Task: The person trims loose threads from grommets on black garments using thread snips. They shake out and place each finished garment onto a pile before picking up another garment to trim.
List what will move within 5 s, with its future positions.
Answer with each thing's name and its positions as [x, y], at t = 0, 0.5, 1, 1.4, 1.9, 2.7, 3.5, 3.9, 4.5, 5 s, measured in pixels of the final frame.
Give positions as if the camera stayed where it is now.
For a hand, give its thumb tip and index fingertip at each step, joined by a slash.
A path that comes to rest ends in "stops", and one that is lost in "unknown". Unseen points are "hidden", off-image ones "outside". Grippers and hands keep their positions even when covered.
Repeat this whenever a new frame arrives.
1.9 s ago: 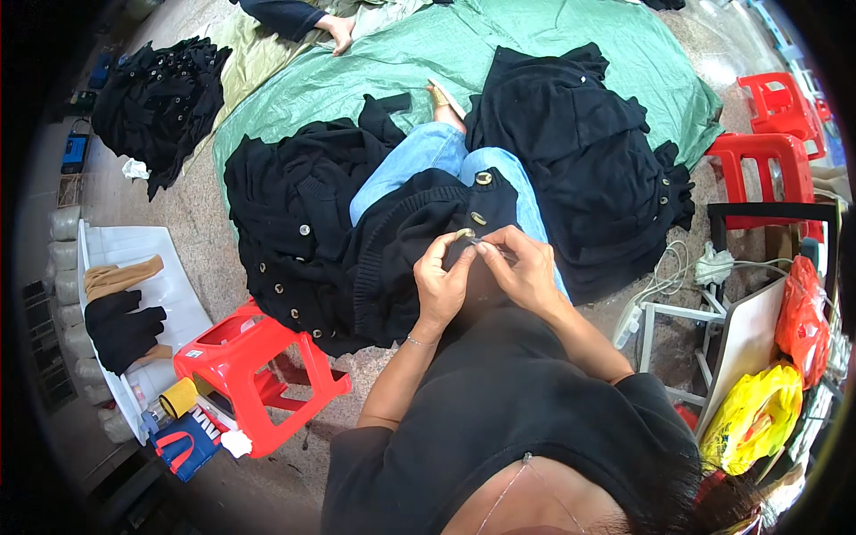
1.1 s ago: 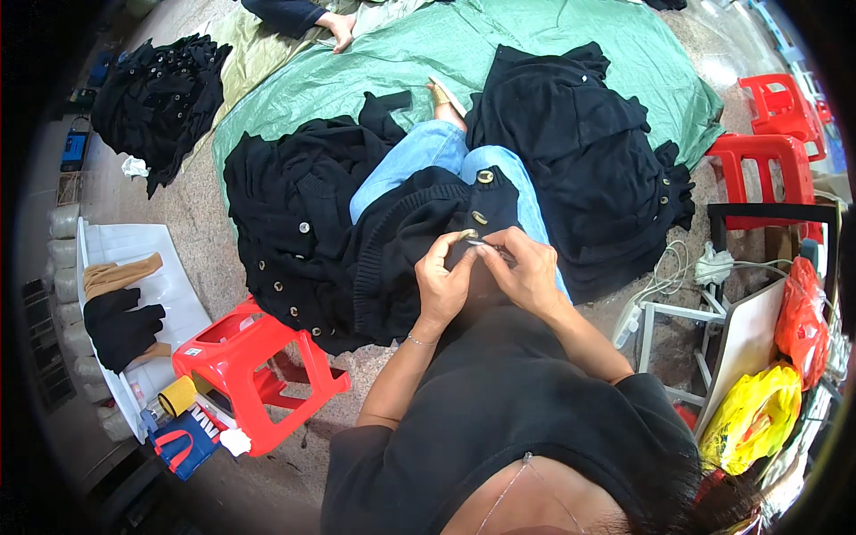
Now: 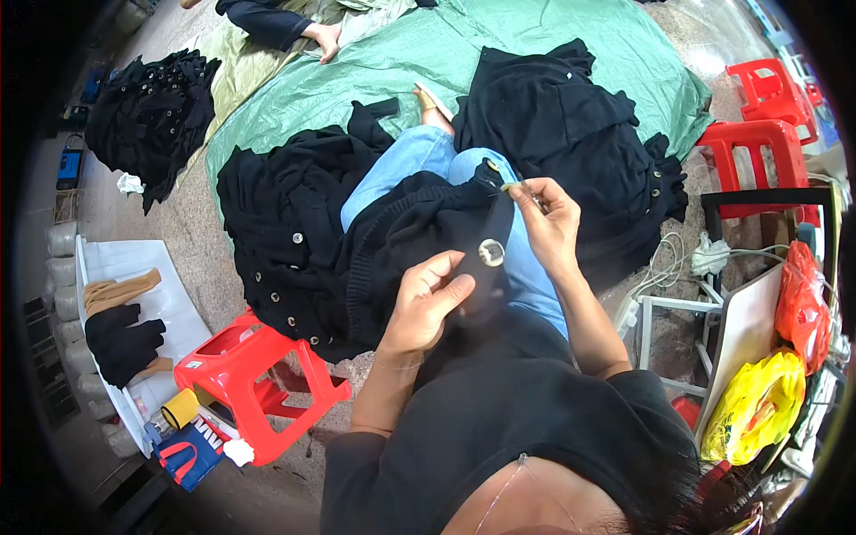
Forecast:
small metal thread snips: [539, 202] [489, 255] [493, 238] [486, 242] [484, 242] [534, 217] [491, 259] [498, 239] [482, 248] [487, 251]
left hand: [468, 272]/[478, 258] [451, 250]/[459, 238] [457, 254]/[458, 237] [453, 250]/[452, 234] [455, 253]/[454, 237] [455, 256]/[449, 239] [462, 258]/[467, 249] [464, 254]/[463, 238] [455, 253]/[453, 239] [456, 255]/[453, 243]
right hand: [513, 189]/[516, 192] [490, 251]/[479, 235] [474, 238]/[473, 237] [480, 248]/[488, 242] [476, 251]/[489, 243] [508, 210]/[513, 206] [495, 255]/[482, 235] [480, 242]/[479, 241] [478, 252]/[485, 246] [478, 254]/[488, 246]

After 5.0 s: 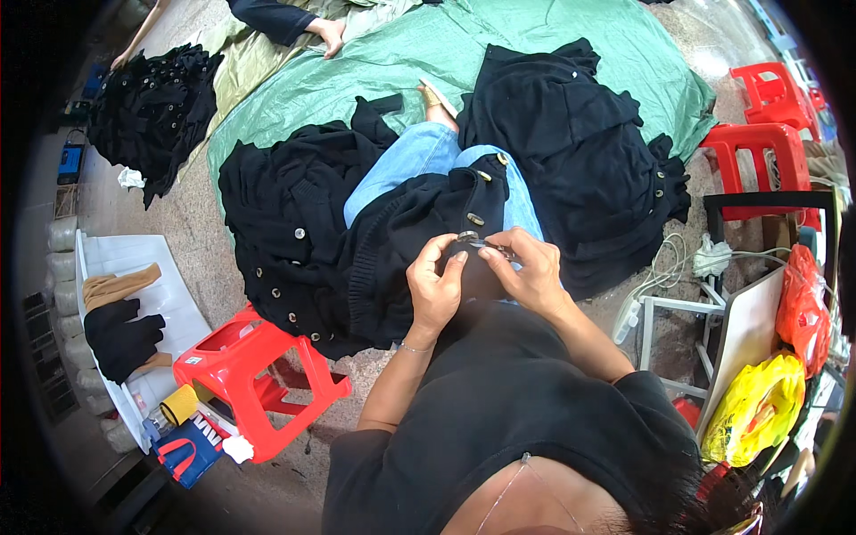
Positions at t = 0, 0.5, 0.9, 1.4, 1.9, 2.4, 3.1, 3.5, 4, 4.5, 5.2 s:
small metal thread snips: [494, 247] [492, 250] [492, 248] [496, 242] [520, 205] [498, 252] [494, 242] [499, 237] [488, 246] stops
left hand: [462, 252]/[459, 239] [464, 254]/[463, 241] [464, 254]/[462, 240] [468, 256]/[465, 241] [471, 263]/[471, 254] [477, 255]/[476, 243] [478, 257]/[476, 235] [476, 254]/[472, 240] stops
right hand: [484, 251]/[494, 242] [482, 252]/[492, 243] [486, 253]/[497, 246] [484, 240]/[488, 235] [510, 202]/[512, 193] [501, 250]/[490, 236] [488, 243]/[486, 237] [481, 241]/[480, 239] [487, 251]/[495, 247] stops

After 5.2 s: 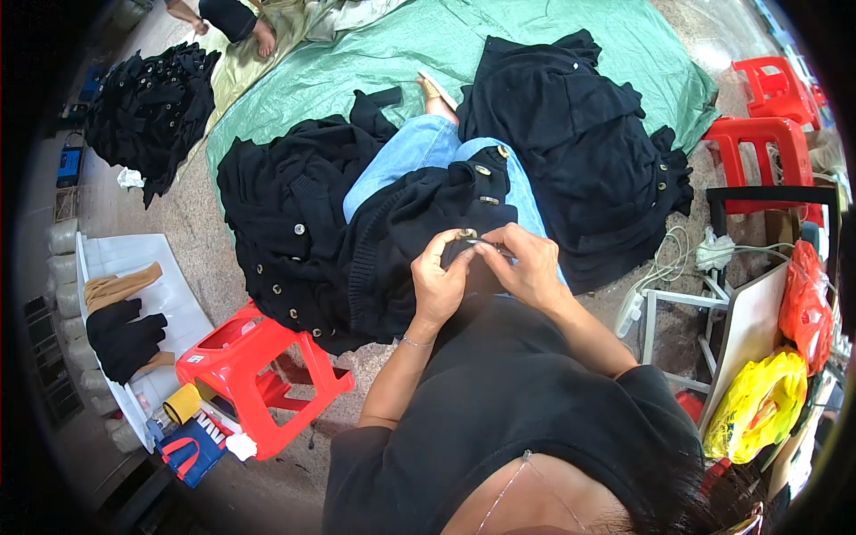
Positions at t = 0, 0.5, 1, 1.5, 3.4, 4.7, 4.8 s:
black buttoned knit garment: [419, 233] [418, 233] [423, 236] [444, 244] [709, 19] [567, 139] [567, 139]
black buttoned knit garment: [292, 221] [292, 221] [292, 221] [292, 221] [292, 221] [292, 221] [294, 246]
small metal thread snips: [487, 243] [488, 243] [526, 219] hidden hidden hidden hidden
left hand: [472, 248]/[467, 235] [475, 248]/[471, 234] [491, 252]/[489, 237] [542, 279]/[555, 266] unknown
right hand: [482, 248]/[491, 241] [485, 246]/[493, 241] [545, 208]/[527, 215] [570, 165]/[561, 163] unknown

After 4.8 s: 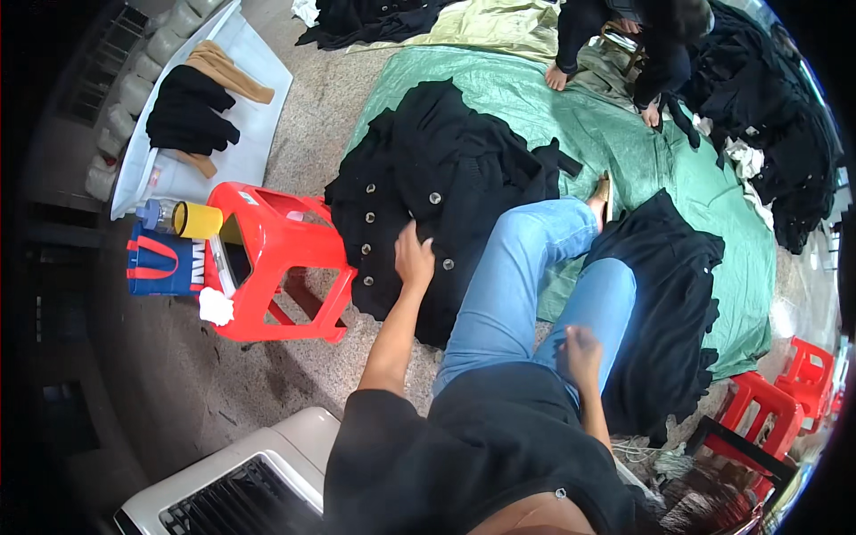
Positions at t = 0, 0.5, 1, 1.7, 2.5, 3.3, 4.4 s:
black buttoned knit garment: [435, 207] [451, 198] [532, 272] [598, 305] [625, 342] [739, 387] [578, 357]
left hand: [427, 243]/[414, 224] [496, 223]/[501, 211] [575, 339]/[592, 327] [638, 329]/[651, 320] [629, 372]/[623, 373] [683, 189]/[698, 159] [501, 294]/[502, 278]
right hand: [571, 329]/[568, 332] [583, 337]/[596, 321] [596, 328]/[601, 305] [751, 471]/[765, 466] [745, 468]/[761, 462] unknown

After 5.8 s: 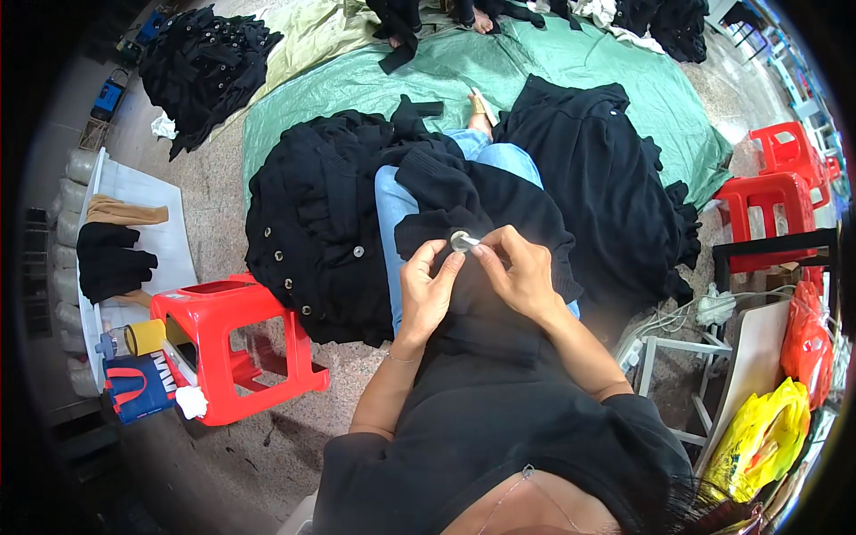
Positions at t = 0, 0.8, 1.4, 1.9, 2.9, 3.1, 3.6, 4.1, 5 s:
small metal thread snips: [479, 243] [483, 241] [483, 241] [487, 261] [497, 243] [499, 243] [481, 252] [479, 252] [521, 228]
left hand: [461, 251]/[457, 244] [461, 252]/[458, 247] [462, 253]/[458, 248] [466, 257]/[464, 250] [462, 260]/[464, 244] [455, 254]/[456, 241] [457, 253]/[456, 239] [458, 255]/[456, 241] [480, 275]/[472, 247]
right hand: [477, 248]/[489, 246] [479, 243]/[493, 239] [482, 244]/[493, 241] [478, 263]/[474, 239] [479, 242]/[478, 242] [498, 231]/[492, 230] [479, 251]/[488, 249] [479, 256]/[491, 250] [499, 221]/[500, 214]

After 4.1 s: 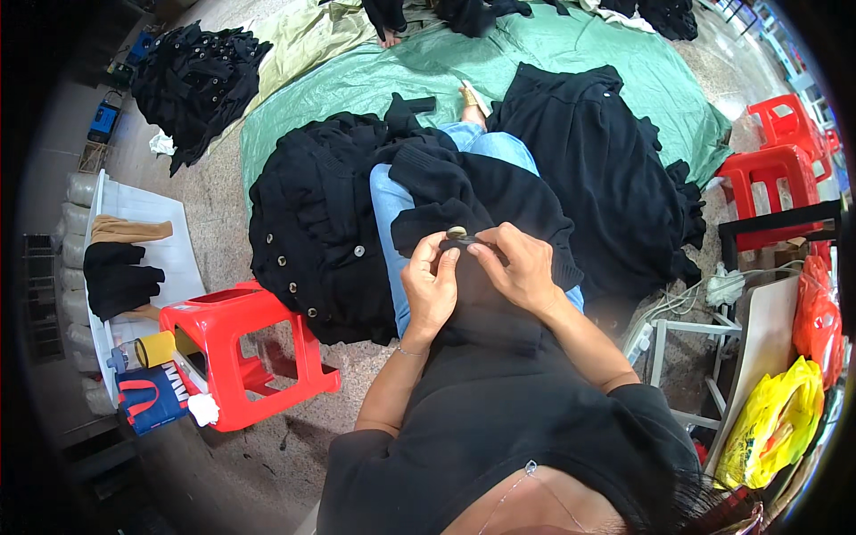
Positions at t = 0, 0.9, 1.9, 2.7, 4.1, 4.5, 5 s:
small metal thread snips: [473, 242] [515, 216] [486, 252] [492, 237] [472, 248] stops
left hand: [454, 247]/[452, 233] [476, 265]/[467, 239] [474, 261]/[469, 246] [460, 248]/[454, 238] stops
right hand: [474, 247]/[486, 240] [491, 211]/[492, 203] [491, 248]/[476, 234] [487, 230]/[483, 230] [474, 255]/[485, 246] stops

